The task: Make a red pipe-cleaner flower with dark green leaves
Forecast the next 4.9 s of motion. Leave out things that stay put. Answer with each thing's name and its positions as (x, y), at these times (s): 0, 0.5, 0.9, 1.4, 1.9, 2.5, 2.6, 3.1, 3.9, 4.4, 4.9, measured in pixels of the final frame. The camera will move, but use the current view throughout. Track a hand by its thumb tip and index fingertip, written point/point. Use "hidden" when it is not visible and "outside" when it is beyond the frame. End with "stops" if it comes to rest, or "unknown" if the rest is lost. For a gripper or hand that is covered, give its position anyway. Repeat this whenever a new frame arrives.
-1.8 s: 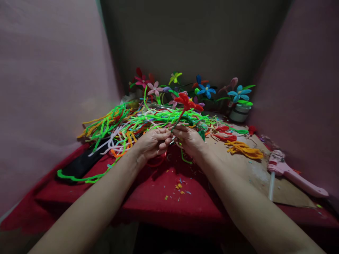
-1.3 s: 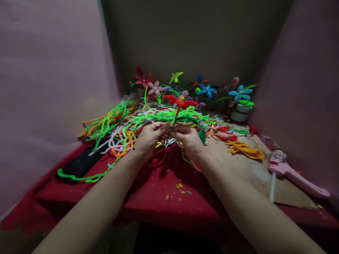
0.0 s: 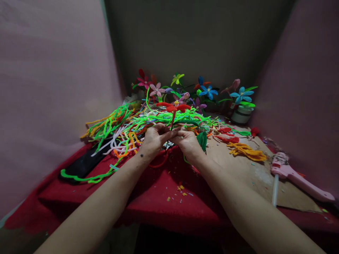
left hand: (177, 132)/(171, 135) (174, 133)/(169, 135) (174, 133)/(169, 135) (172, 132)/(169, 134) (172, 132)/(170, 137) (172, 134)/(164, 142) (171, 135)/(164, 142) (170, 135)/(164, 142) (171, 128)/(168, 137) (177, 133)/(170, 135) (178, 134)/(168, 136)
right hand: (169, 137)/(168, 138) (167, 137)/(166, 141) (167, 138)/(165, 140) (167, 137)/(164, 139) (165, 140)/(165, 140) (164, 143)/(161, 139) (164, 144)/(161, 140) (163, 145)/(163, 145) (166, 145)/(164, 143) (165, 141)/(165, 141) (164, 144)/(162, 139)

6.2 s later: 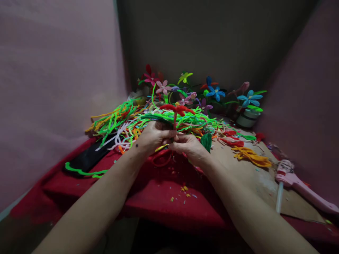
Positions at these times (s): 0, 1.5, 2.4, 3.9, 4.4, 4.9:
red pipe-cleaner flower with dark green leaf: (176, 114) (174, 118) (197, 127) (195, 134) stops
scissors with red and yellow handles: (165, 152) (165, 152) (165, 152) (171, 178) (177, 175) (178, 173)
yellow tape roll with white core: hidden (176, 149) (196, 158) (198, 159) (199, 159) (201, 158)
left hand: (181, 133)/(176, 134) (175, 135)/(173, 137) (194, 138)/(193, 140) (173, 194)/(176, 193) (182, 188)/(177, 193) (188, 188)/(182, 192)
right hand: (169, 148)/(165, 142) (171, 147)/(166, 155) (191, 149)/(190, 155) (195, 151)/(192, 152) (194, 150)/(192, 155) (195, 151)/(194, 158)

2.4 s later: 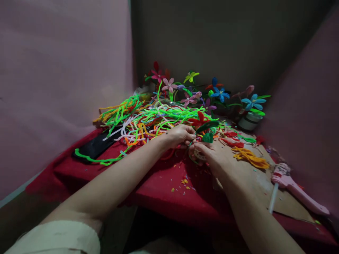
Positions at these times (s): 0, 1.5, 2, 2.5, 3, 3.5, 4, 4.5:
red pipe-cleaner flower with dark green leaf: (200, 124) (198, 131) (199, 130) (200, 130) (200, 129) (197, 131) (200, 131) (200, 132)
scissors with red and yellow handles: (171, 152) (174, 167) (179, 164) (180, 163) (177, 161) (171, 166) (164, 166) (159, 165)
yellow tape roll with white core: (198, 153) (199, 155) (199, 155) (201, 154) (200, 155) (203, 153) (205, 153) (201, 155)
left hand: (197, 135)/(195, 137) (175, 182)/(179, 182) (184, 178)/(179, 182) (189, 178)/(183, 182) (188, 174)/(175, 175) (176, 183)/(175, 186) unknown
right hand: (193, 145)/(192, 150) (197, 147)/(194, 148) (196, 146)/(194, 151) (196, 147)/(195, 154) (196, 151)/(192, 154) (200, 147)/(196, 148) (203, 145)/(199, 146) (199, 149)/(191, 150)

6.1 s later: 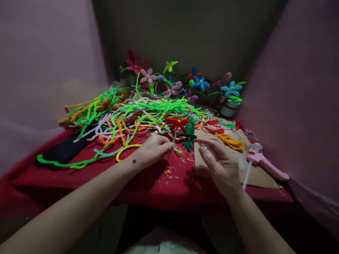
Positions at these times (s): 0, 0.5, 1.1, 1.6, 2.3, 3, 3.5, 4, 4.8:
red pipe-cleaner flower with dark green leaf: (176, 127) (177, 123) (180, 109) (174, 89) (185, 96) (188, 96) (186, 97) (186, 98) (191, 101)
yellow tape roll with white core: (209, 152) (210, 161) stops
left hand: (177, 147)/(172, 154) (180, 138)/(172, 140) (184, 135)/(178, 139) (185, 124)/(177, 129) (188, 125)/(185, 130) (181, 123)/(187, 114) (171, 104)/(176, 115) (176, 118)/(179, 125) (170, 111)/(172, 110)
right hand: (200, 150)/(197, 143) (204, 150)/(203, 147) (175, 142)/(174, 150) (180, 131)/(179, 137) (182, 130)/(176, 132) (182, 128)/(180, 135) stops

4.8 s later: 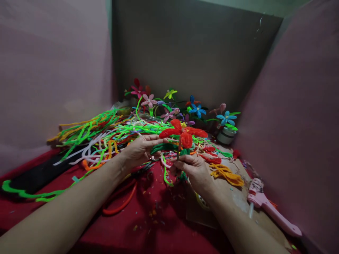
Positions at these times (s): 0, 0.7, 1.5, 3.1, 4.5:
red pipe-cleaner flower with dark green leaf: (183, 137) (167, 140) (228, 120) (218, 139) (218, 139)
left hand: (164, 140)/(166, 139) (173, 141)/(172, 147) (174, 160)/(176, 160) (164, 164)/(165, 165) (145, 168)/(146, 171)
right hand: (174, 161)/(173, 166) (173, 167)/(172, 172) (217, 141)/(219, 146) unknown

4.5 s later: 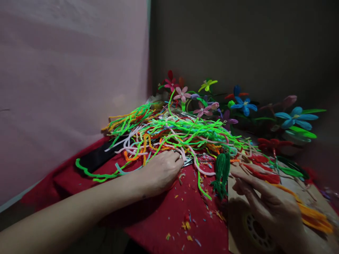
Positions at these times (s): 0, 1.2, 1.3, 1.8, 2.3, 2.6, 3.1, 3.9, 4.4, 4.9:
thin wire stem: hidden hidden hidden hidden hidden (190, 129) (187, 131) (185, 131) (184, 134) (181, 139)
left hand: (179, 168)/(179, 171) (175, 154)/(174, 157) (176, 155)/(174, 158) (175, 156)/(172, 160) (174, 155)/(173, 158) (174, 148)/(172, 152) (172, 145)/(174, 148) (180, 141)/(179, 144) (175, 143)/(175, 143) (178, 150)/(179, 149)

